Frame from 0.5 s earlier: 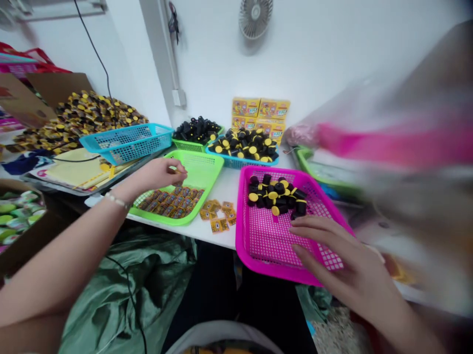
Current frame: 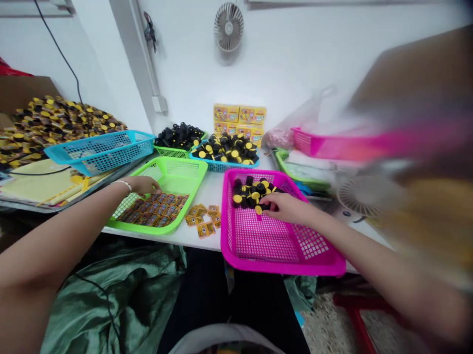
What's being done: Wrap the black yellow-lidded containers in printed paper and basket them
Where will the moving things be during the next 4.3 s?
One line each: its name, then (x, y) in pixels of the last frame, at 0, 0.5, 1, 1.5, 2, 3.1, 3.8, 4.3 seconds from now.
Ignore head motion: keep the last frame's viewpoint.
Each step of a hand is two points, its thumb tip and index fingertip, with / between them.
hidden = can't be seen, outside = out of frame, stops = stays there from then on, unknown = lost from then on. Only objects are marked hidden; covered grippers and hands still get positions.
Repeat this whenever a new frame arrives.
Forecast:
black yellow-lidded container: (262, 208) (262, 224) (279, 262) (278, 261) (266, 241) (237, 273) (228, 269) (225, 277)
printed yellow paper sleeve: (205, 229) (205, 230) (205, 229) (209, 254) (240, 270) (229, 277) (225, 275) (223, 281)
left hand: (166, 192)/(164, 190) (209, 251)/(219, 244) (198, 247)/(214, 236) (214, 251)/(218, 245) (232, 276)/(240, 246) (240, 299)/(203, 240) (254, 284)/(243, 235) (256, 305)/(250, 231)
right hand: (265, 210)/(262, 208) (263, 229)/(255, 225) (281, 268)/(277, 247) (279, 270)/(279, 245) (269, 237)/(262, 221) (238, 308)/(250, 266) (233, 288)/(225, 262) (227, 316)/(224, 278)

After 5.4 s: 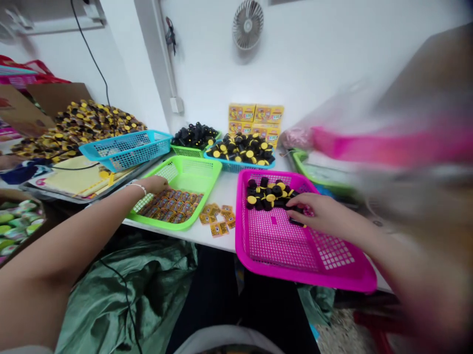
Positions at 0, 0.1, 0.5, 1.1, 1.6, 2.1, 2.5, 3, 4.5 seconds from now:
black yellow-lidded container: hidden hidden (242, 229) (251, 246) (167, 175) hidden hidden hidden hidden
printed yellow paper sleeve: hidden hidden (240, 232) (250, 249) hidden hidden hidden hidden hidden
black yellow-lidded container: (297, 220) (297, 220) (297, 220) (297, 220) (297, 220) (297, 219) (296, 235) (306, 260) (259, 274)
printed yellow paper sleeve: (219, 229) (219, 229) (219, 229) (219, 229) (219, 229) (219, 229) (219, 231) (224, 229) (251, 275)
left hand: (178, 186)/(177, 183) (179, 177)/(178, 174) (248, 216)/(238, 181) (262, 230)/(252, 196) (178, 179)/(176, 176) (190, 179)/(191, 174) (216, 255)/(229, 240) (216, 233)/(223, 224) (270, 291)/(251, 234)
right hand: (288, 211)/(285, 209) (289, 211)/(286, 210) (275, 221)/(266, 211) (268, 219)/(266, 233) (293, 212)/(290, 212) (289, 223)/(288, 217) (295, 240)/(280, 224) (303, 275)/(311, 252) (260, 289)/(264, 266)

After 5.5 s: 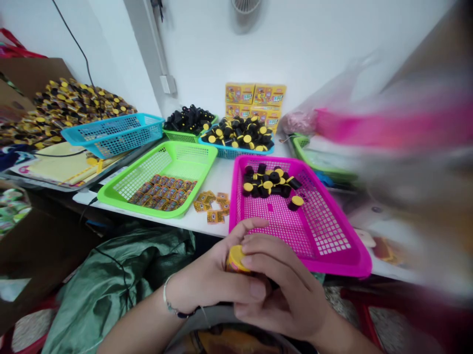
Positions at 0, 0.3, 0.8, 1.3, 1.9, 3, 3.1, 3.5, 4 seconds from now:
black yellow-lidded container: (238, 260) (239, 261) (198, 160) (197, 178) stops
black yellow-lidded container: (296, 203) (296, 203) (296, 203) (295, 202) (292, 240) (281, 234) (270, 235) (256, 249) (249, 240)
printed yellow paper sleeve: (215, 216) (215, 216) (215, 216) (215, 216) (214, 223) (249, 243) (246, 245) (242, 248) (244, 239)
left hand: (269, 301)/(269, 228) (261, 289)/(250, 215) (208, 166)/(205, 163) unknown
right hand: (238, 301)/(240, 266) (246, 287)/(236, 269) (300, 220)/(296, 207) (285, 202)/(286, 200) (284, 250)/(284, 231) (278, 243)/(275, 209) (266, 247)/(266, 216) (254, 263)/(248, 234) (266, 240)/(266, 232)

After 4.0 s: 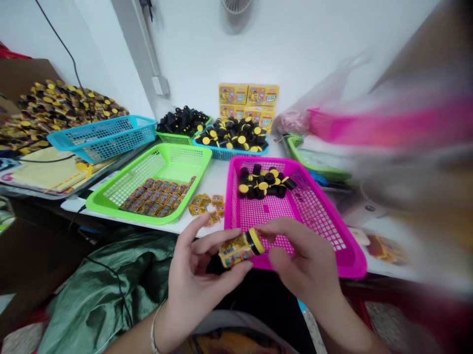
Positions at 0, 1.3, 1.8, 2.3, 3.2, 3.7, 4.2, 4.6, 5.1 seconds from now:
black yellow-lidded container: (242, 248) (236, 279) (234, 279) (233, 278) (242, 264) (246, 267) (237, 267) (239, 264) (229, 266)
left hand: (243, 263)/(207, 214) (270, 316)/(240, 227) unknown
right hand: (260, 248)/(261, 238) (251, 296)/(236, 289) unknown

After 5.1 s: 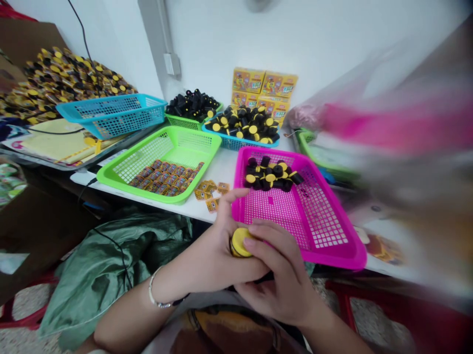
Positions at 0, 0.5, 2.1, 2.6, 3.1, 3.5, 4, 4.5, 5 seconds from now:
black yellow-lidded container: (241, 243) (243, 250) (194, 157) hidden hidden hidden hidden hidden hidden
black yellow-lidded container: hidden hidden hidden (305, 220) (301, 250) (297, 231) (273, 237) (247, 251) (250, 245)
printed yellow paper sleeve: (213, 205) (213, 205) (213, 205) (216, 208) (218, 205) (233, 232) (244, 250) (240, 252) (248, 250)
left hand: (261, 266)/(250, 194) (272, 290)/(260, 199) (203, 158)/(202, 153) (209, 229)/(221, 216) (210, 208)/(213, 206) (239, 236)/(229, 242) (239, 262)/(251, 234) (247, 265)/(239, 208) (265, 263)/(235, 197)
right hand: (244, 263)/(242, 241) (254, 277)/(239, 253) (264, 180)/(263, 176) (312, 225)/(305, 203) (306, 258)/(306, 234) (299, 234)/(303, 209) (281, 234)/(278, 217) (249, 265)/(249, 244) (255, 262)/(252, 234)

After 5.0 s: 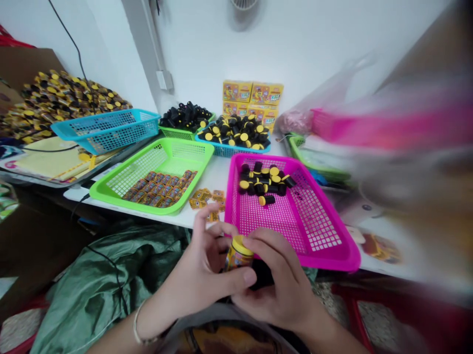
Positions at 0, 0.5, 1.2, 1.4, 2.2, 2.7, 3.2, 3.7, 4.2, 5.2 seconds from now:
black yellow-lidded container: (239, 253) (244, 275) (179, 153) (181, 164) hidden hidden hidden hidden hidden hidden
printed yellow paper sleeve: (236, 259) (237, 282) hidden hidden hidden hidden hidden hidden hidden hidden
black yellow-lidded container: (267, 200) (267, 200) (267, 200) (266, 197) (270, 208) (320, 268) (292, 257) (256, 239) (227, 249) (215, 247)
printed yellow paper sleeve: (213, 216) (213, 216) (213, 216) (213, 216) (211, 214) (210, 216) (202, 243) (233, 255) (215, 253) (212, 256)
left hand: (254, 271)/(224, 206) (272, 310)/(271, 218) (190, 161)/(186, 159) (190, 165)/(188, 162) (209, 227)/(216, 222) (204, 225)/(215, 227) (208, 237)/(203, 238) (225, 256)/(239, 230) (233, 263)/(214, 196) (241, 272)/(238, 212)
right hand: (247, 270)/(239, 242) (255, 308)/(242, 279) (276, 215)/(269, 202) (276, 211)/(261, 201) (270, 220)/(263, 211) (317, 276)/(323, 262) (288, 268)/(295, 249) (257, 230)/(262, 221) (232, 263)/(236, 252) (224, 267)/(213, 248)

